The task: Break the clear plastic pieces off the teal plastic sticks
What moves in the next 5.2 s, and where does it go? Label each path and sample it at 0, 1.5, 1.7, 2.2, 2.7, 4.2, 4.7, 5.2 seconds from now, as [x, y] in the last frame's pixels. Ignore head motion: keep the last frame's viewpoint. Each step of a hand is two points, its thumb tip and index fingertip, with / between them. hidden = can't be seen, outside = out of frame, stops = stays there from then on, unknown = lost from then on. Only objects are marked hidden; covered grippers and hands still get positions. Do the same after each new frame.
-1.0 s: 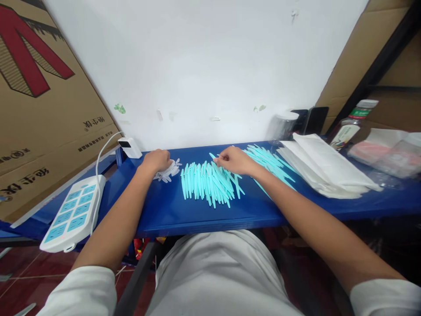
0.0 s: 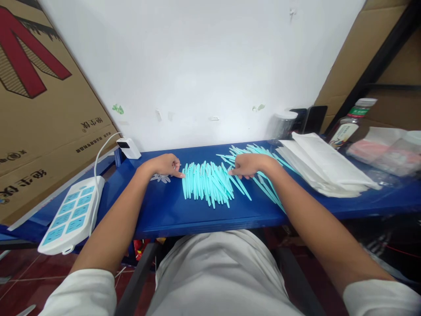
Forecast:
teal plastic stick: [243, 186] [235, 189] [234, 190] hidden hidden hidden hidden hidden
teal plastic stick: hidden hidden hidden [231, 161] [223, 156] hidden hidden hidden
teal plastic stick: hidden hidden hidden hidden hidden hidden [229, 159] [215, 158]
clear plastic piece: hidden hidden hidden hidden hidden hidden [178, 164] [196, 151]
left hand: [185, 178]/[174, 174] [188, 171]/[179, 171] [188, 171]/[179, 171] [188, 168]/[180, 168] [193, 154]/[191, 150] [177, 156]/[170, 162] [182, 158]/[176, 160] [200, 154]/[198, 157]
right hand: [230, 177]/[244, 180] [228, 177]/[238, 182] [227, 179]/[238, 183] [234, 168]/[241, 169] [227, 160]/[229, 162] [228, 163]/[233, 166] [233, 161]/[239, 164] [221, 160]/[222, 162]

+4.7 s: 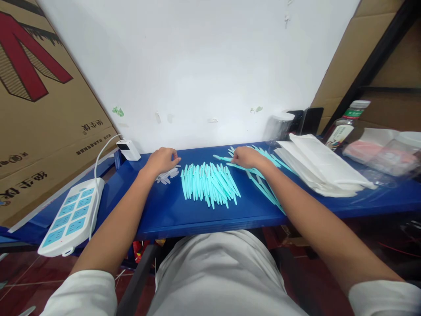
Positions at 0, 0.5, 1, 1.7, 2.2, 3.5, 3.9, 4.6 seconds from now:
teal plastic stick: [228, 160] [213, 159] [216, 162] [232, 182] hidden hidden hidden hidden
teal plastic stick: hidden hidden hidden hidden hidden [220, 164] [222, 162] [224, 171]
clear plastic piece: [178, 166] [195, 153] [190, 152] [184, 155] hidden hidden hidden hidden
left hand: [182, 159]/[176, 162] [199, 155]/[197, 158] [191, 149]/[187, 153] [185, 150]/[183, 154] [177, 158]/[172, 160] [204, 152]/[203, 153] [204, 154]/[201, 153] [198, 151]/[190, 148]
right hand: [232, 162]/[238, 165] [220, 161]/[221, 163] [222, 165]/[225, 166] [229, 180]/[238, 182] [238, 172]/[242, 170] [211, 157]/[213, 168] [211, 157]/[218, 165] [219, 167]/[226, 170]

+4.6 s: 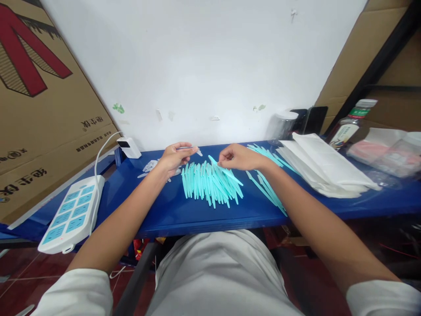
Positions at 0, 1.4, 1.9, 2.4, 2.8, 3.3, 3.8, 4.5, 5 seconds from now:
teal plastic stick: hidden [236, 161] [217, 155] [229, 170] [234, 171] hidden hidden hidden hidden
teal plastic stick: hidden hidden hidden hidden hidden hidden [244, 166] [217, 154] [222, 169]
left hand: [199, 150]/[191, 147] [185, 156]/[182, 154] [203, 155]/[205, 155] [205, 159]/[211, 158] [188, 148]/[188, 150] [178, 164]/[176, 166] [175, 162]/[175, 165] [197, 152]/[197, 152] [202, 157]/[211, 154]
right hand: [220, 166]/[227, 169] [238, 162]/[242, 164] [218, 156]/[219, 159] [214, 166]/[224, 168] [220, 167]/[231, 167] [224, 165]/[232, 170] [240, 166]/[245, 164] [222, 157]/[228, 159] [213, 160]/[218, 167]

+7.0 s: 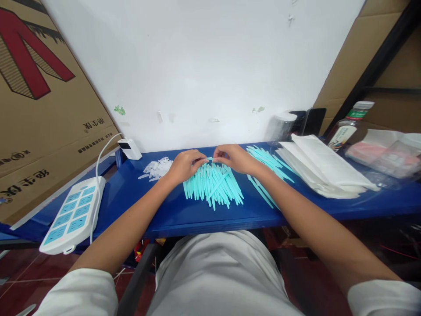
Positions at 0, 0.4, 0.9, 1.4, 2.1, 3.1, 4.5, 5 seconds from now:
teal plastic stick: [214, 159] [219, 162] [214, 146] [210, 137] [215, 147] [228, 174] hidden hidden
teal plastic stick: hidden hidden hidden hidden hidden hidden [217, 159] [232, 156]
left hand: [209, 162]/[207, 162] [207, 160]/[208, 160] [195, 147]/[195, 147] [193, 145]/[193, 148] [199, 151]/[202, 149] [191, 148]/[192, 147] [205, 158]/[204, 163] [186, 150]/[184, 159]
right hand: [214, 161]/[216, 162] [213, 160]/[218, 164] [229, 158]/[235, 163] [229, 168]/[225, 171] [228, 148]/[228, 154] [217, 167]/[228, 170] [220, 159]/[223, 160] [228, 156]/[226, 154]

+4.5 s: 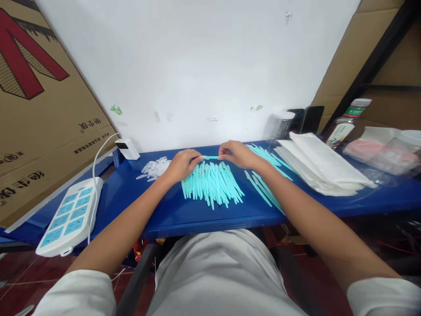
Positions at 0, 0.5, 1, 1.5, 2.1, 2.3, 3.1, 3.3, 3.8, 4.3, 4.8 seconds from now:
teal plastic stick: [216, 158] [231, 155] [229, 175] hidden hidden hidden hidden hidden hidden hidden hidden
teal plastic stick: hidden hidden hidden hidden [237, 158] [235, 154] [213, 150] [212, 154] [206, 153] [211, 159] [212, 158]
left hand: [204, 158]/[203, 162] [185, 149]/[183, 159] [183, 160]/[180, 166] [180, 160]/[176, 164] [185, 156]/[181, 156] [188, 155]/[184, 156] [201, 152]/[200, 148] [200, 151]/[200, 151] [189, 143]/[188, 153] [206, 154]/[203, 160] [209, 158]/[207, 158]
right hand: [219, 158]/[222, 159] [227, 155]/[225, 153] [226, 175]/[218, 164] [237, 155]/[240, 151] [239, 157]/[242, 157] [238, 153]/[239, 152] [219, 151]/[216, 153] [216, 154]/[212, 156] [215, 150]/[222, 158] [211, 160]/[211, 163] [211, 157]/[216, 164]

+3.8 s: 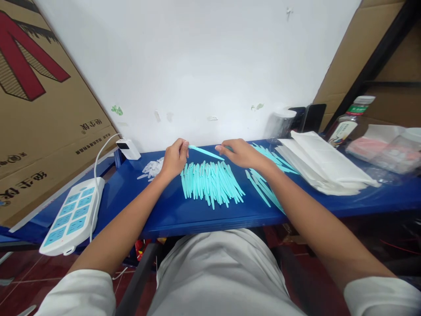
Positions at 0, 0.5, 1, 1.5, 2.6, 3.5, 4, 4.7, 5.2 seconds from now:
teal plastic stick: hidden [224, 153] [226, 152] [226, 150] [227, 160] [218, 162] [211, 154] [219, 165] [218, 183]
clear plastic piece: hidden hidden hidden hidden hidden hidden [196, 149] [187, 147] hidden
left hand: [189, 143]/[188, 153] [206, 154]/[203, 160] [210, 158]/[207, 157] [209, 157]/[206, 158] [187, 148]/[184, 155] [216, 162]/[214, 161] [196, 148]/[193, 151] [185, 146]/[184, 149] [183, 152]/[179, 157]
right hand: [216, 150]/[222, 157] [211, 160]/[211, 162] [211, 156]/[216, 164] [213, 160]/[217, 163] [221, 170]/[233, 175] [215, 170]/[211, 158] [217, 155]/[222, 160] [222, 165]/[227, 169] [222, 170]/[231, 172]

